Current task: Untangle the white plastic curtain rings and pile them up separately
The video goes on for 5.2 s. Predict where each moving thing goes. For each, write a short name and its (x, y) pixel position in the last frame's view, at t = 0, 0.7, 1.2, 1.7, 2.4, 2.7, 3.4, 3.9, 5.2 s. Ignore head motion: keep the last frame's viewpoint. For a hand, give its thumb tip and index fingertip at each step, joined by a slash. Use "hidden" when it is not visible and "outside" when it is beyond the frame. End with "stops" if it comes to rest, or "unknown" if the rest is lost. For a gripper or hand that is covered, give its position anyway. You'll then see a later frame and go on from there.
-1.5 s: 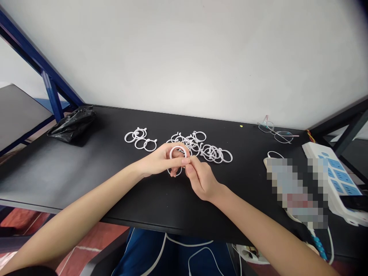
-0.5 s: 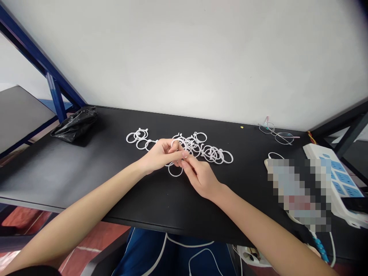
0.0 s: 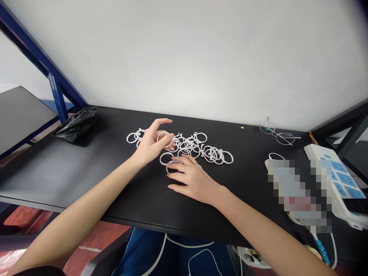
white plastic curtain ring: (164, 140) hidden hidden hidden hidden (148, 140) stops
white plastic curtain ring: (167, 159) (165, 158) (165, 158) (165, 158) (165, 157) (169, 156) (175, 153) stops
left hand: (175, 135)/(173, 124) (165, 131)/(166, 130) (153, 131)/(154, 133) (156, 134)/(153, 135) (165, 155)/(174, 152) (172, 153)/(179, 154) (182, 160)/(191, 151) (184, 160)/(184, 156) (183, 153)/(177, 143)
right hand: (169, 186)/(169, 180) (176, 170)/(174, 176) (179, 167)/(178, 173) (180, 166)/(178, 173) (180, 166)/(179, 172) (180, 166)/(178, 172) (185, 163)/(174, 159) (187, 164)/(174, 159) (184, 162)/(180, 162)

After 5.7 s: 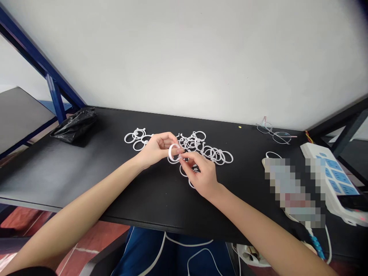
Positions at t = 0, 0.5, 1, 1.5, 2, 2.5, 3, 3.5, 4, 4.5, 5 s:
left hand: (183, 155)/(177, 146) (182, 154)/(180, 146) (182, 157)/(187, 146) (181, 153)/(186, 148) (181, 158)/(183, 151) (182, 156)/(174, 161) (180, 152)/(174, 159) (179, 153)/(175, 160) stops
right hand: (184, 160)/(180, 159) (184, 159)/(186, 165) (185, 159)/(186, 160) (184, 159)/(185, 160) (182, 159)/(183, 166) (179, 165)/(177, 169) (179, 165)/(177, 170) stops

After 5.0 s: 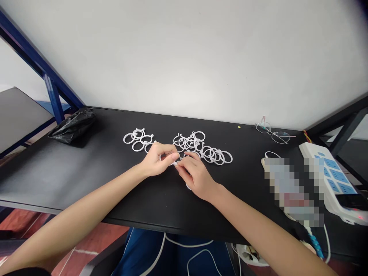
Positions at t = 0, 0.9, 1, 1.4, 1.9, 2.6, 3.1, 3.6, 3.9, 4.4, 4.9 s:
white plastic curtain ring: (167, 156) (153, 141) (153, 141) (153, 142) (152, 142) hidden hidden (153, 142) stops
white plastic curtain ring: (173, 157) (173, 157) (173, 157) (173, 157) (173, 157) (173, 157) (173, 158) (175, 158) (175, 157) (169, 147) (169, 145)
left hand: (180, 153)/(173, 163) (170, 145)/(159, 138) (169, 146)/(157, 139) (167, 145)/(158, 140) (165, 144)/(156, 140) (172, 150)/(170, 150) (175, 155)/(172, 154) (173, 153)/(172, 155) (174, 152)/(174, 151) (176, 141)/(174, 142) (175, 139)/(171, 146)

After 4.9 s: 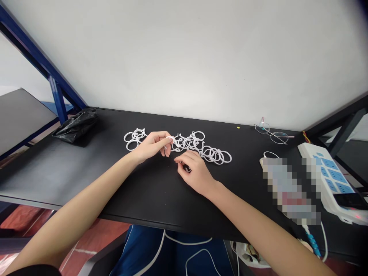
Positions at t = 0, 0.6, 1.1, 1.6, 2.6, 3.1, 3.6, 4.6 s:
white plastic curtain ring: (169, 143) (172, 151) (172, 151) (174, 153) (175, 156) (175, 156) (174, 156) (179, 155)
left hand: (175, 138)/(171, 146) (176, 148)/(176, 156) (179, 152)/(177, 156) (178, 151)/(178, 158) (180, 153)/(181, 160) (176, 169)/(189, 152) (180, 163)/(184, 161) (187, 158)/(188, 160)
right hand: (181, 162)/(175, 165) (180, 161)/(176, 158) (182, 158)/(179, 161) (181, 160)/(177, 155) (180, 160)/(182, 165) (182, 159)/(184, 164) (184, 159)/(187, 169) (192, 154)/(194, 166)

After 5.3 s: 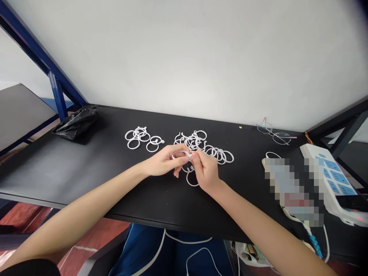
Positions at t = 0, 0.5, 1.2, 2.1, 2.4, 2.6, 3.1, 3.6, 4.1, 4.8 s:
white plastic curtain ring: (181, 155) (181, 155) (181, 155) hidden hidden hidden hidden hidden (146, 146) (146, 146)
white plastic curtain ring: (193, 178) (193, 178) (193, 178) (193, 178) (185, 176) (179, 171) (176, 169) (171, 167) (176, 152) (175, 153)
left hand: (191, 158)/(190, 160) (191, 158)/(190, 161) (190, 157)/(189, 162) (159, 132)/(156, 135) (159, 136)/(157, 139) (158, 136)/(157, 138) (166, 134)/(165, 131) (175, 144)/(180, 143) (180, 149)/(183, 146) (183, 161)/(179, 149)
right hand: (194, 154)/(196, 167) (193, 155)/(196, 167) (193, 155)/(195, 167) (183, 160)/(192, 173) (173, 170)/(182, 172) (173, 171)/(180, 171) (172, 175)/(175, 173) (181, 169)/(170, 174) (187, 160)/(177, 166) (186, 160)/(181, 163)

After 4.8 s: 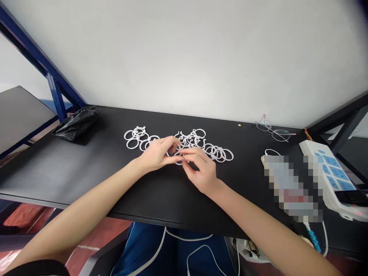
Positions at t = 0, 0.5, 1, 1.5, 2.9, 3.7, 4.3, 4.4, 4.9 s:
left hand: (182, 160)/(178, 147) (182, 165)/(179, 152) (187, 169)/(181, 153) (184, 155)/(177, 149) (178, 146)/(179, 153) (179, 146)/(179, 154) (180, 149)/(179, 154) stops

